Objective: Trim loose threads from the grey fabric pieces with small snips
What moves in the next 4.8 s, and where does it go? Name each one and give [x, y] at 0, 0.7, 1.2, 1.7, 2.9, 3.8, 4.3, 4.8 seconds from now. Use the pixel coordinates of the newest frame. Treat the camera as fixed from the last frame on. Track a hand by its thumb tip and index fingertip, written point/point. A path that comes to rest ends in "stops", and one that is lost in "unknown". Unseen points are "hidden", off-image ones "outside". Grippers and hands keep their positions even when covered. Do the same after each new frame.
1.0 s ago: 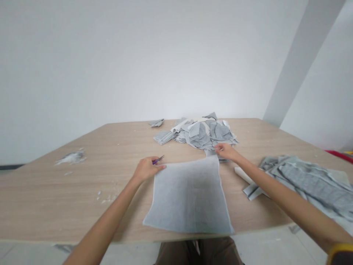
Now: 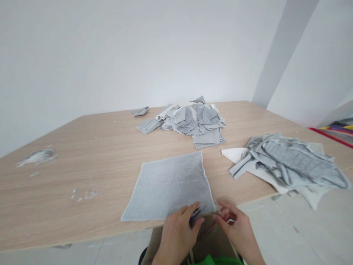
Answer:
grey fabric piece: [171, 186] [173, 185] [171, 185] [170, 180] [169, 169] [166, 170] stops
purple thread snips: [196, 214] [189, 212] [180, 209] [168, 199] [181, 181] stops
left hand: [198, 218]/[200, 204] [196, 209]/[196, 211] [195, 207]/[191, 210] [177, 196]/[176, 185] [186, 182]/[192, 178] stops
right hand: [213, 215]/[216, 205] [212, 212]/[206, 205] [202, 202]/[197, 199] [197, 189]/[194, 185] [190, 185]/[189, 181] stops

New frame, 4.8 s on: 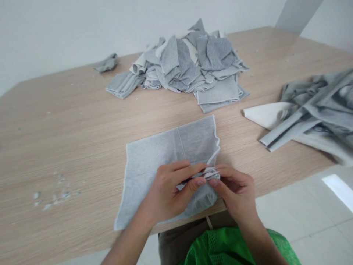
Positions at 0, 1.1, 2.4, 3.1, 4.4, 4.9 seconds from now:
grey fabric piece: [163, 162] [162, 162] [112, 209] [117, 205] [114, 206] [118, 204]
purple thread snips: [194, 178] [194, 175] [40, 236] [54, 223] [47, 229] [42, 228]
left hand: [204, 179]/[210, 168] [205, 176]/[208, 168] [37, 227]/[61, 207] [49, 217]/[75, 203] [43, 221]/[74, 211] [35, 223]/[69, 213]
right hand: [209, 181]/[208, 179] [209, 176]/[206, 176] [42, 221]/[56, 220] [56, 213]/[72, 211] [53, 215]/[70, 208] [57, 213]/[73, 206]

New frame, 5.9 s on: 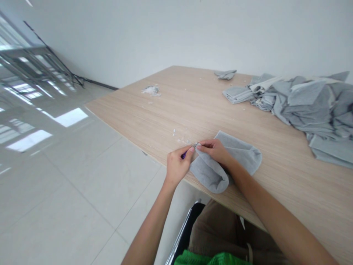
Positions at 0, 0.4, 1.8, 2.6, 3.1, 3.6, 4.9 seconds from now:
grey fabric piece: [222, 169] [222, 169] [222, 167] [223, 167] [222, 167] [222, 167] [236, 168]
purple thread snips: [186, 153] [187, 153] [188, 151] [188, 151] [187, 151] [188, 150] [192, 159]
left hand: [192, 149]/[195, 147] [192, 149]/[195, 148] [192, 146]/[194, 151] [193, 147]/[195, 151] [192, 146]/[194, 152] [193, 146]/[192, 157] [205, 159]/[198, 164]
right hand: [196, 148]/[194, 150] [196, 148]/[195, 150] [196, 147]/[195, 150] [196, 148]/[195, 149] [196, 148]/[194, 149] [196, 148]/[195, 150] [284, 170]/[266, 159]

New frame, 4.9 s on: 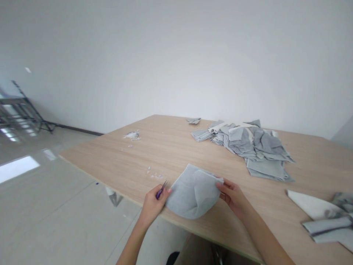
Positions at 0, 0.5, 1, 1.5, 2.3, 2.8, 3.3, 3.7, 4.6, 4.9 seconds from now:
grey fabric piece: [194, 191] [215, 204] [215, 209] [214, 206] [205, 185] [209, 179] stops
purple thread snips: [162, 191] [183, 205] [183, 209] [167, 205] [193, 146] [203, 163] stops
left hand: [171, 189]/[167, 196] [186, 206]/[187, 199] [186, 210]/[187, 201] [179, 200]/[173, 212] [197, 145]/[199, 149] [203, 161]/[207, 164] [207, 165]/[211, 165] [207, 165]/[211, 164] [208, 167]/[211, 162] [206, 166]/[209, 160]
right hand: [217, 185]/[213, 180] [258, 237]/[252, 227] [279, 233]/[269, 228] [229, 180]/[224, 178] [207, 165]/[206, 167] [213, 168]/[212, 168] stops

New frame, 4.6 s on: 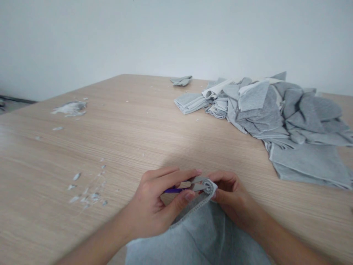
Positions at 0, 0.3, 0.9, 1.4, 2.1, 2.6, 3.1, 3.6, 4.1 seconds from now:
grey fabric piece: [201, 238] [199, 236] [199, 235] [197, 236] [196, 239] [194, 242] [196, 242] [197, 244] [193, 243]
left hand: [193, 192]/[202, 174] [189, 190]/[196, 172] [184, 194]/[192, 176] [189, 197]/[196, 179] [185, 199]/[191, 180] [188, 196]/[194, 178] [190, 194]/[194, 175] [189, 192]/[193, 175] [190, 189]/[197, 174]
right hand: [209, 196]/[209, 182] [207, 196]/[208, 184] [207, 197]/[206, 184] [207, 198]/[204, 186] [207, 199]/[205, 187] [207, 199]/[206, 186] [208, 199]/[207, 186] [207, 198]/[206, 186] [213, 203]/[201, 180]

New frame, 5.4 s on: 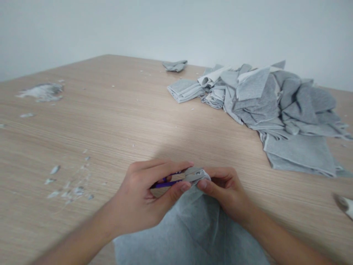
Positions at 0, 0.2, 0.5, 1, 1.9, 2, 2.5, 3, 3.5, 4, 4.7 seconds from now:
grey fabric piece: [193, 233] [192, 232] [192, 231] [192, 237] outside outside outside outside outside outside [204, 240]
purple thread snips: [178, 179] [179, 181] [179, 180] [176, 180] [64, 230] [56, 231] [59, 213] [69, 203] [45, 223] [57, 261] [170, 199]
left hand: [189, 185]/[197, 168] [192, 186]/[198, 170] [191, 184]/[196, 174] [190, 183]/[194, 178] [76, 222]/[110, 209] [66, 223]/[101, 212] [72, 203]/[88, 217] [79, 195]/[96, 205] [35, 220]/[81, 208] outside/[108, 219] [172, 207]/[177, 187]
right hand: [196, 184]/[189, 184] [197, 183]/[190, 179] [196, 182]/[191, 179] [195, 182]/[190, 182] [94, 215]/[120, 216] [88, 214]/[115, 214] [88, 198]/[110, 200] [94, 195]/[115, 193] [115, 191]/[127, 189] [204, 166]/[199, 160] [263, 185]/[249, 164]

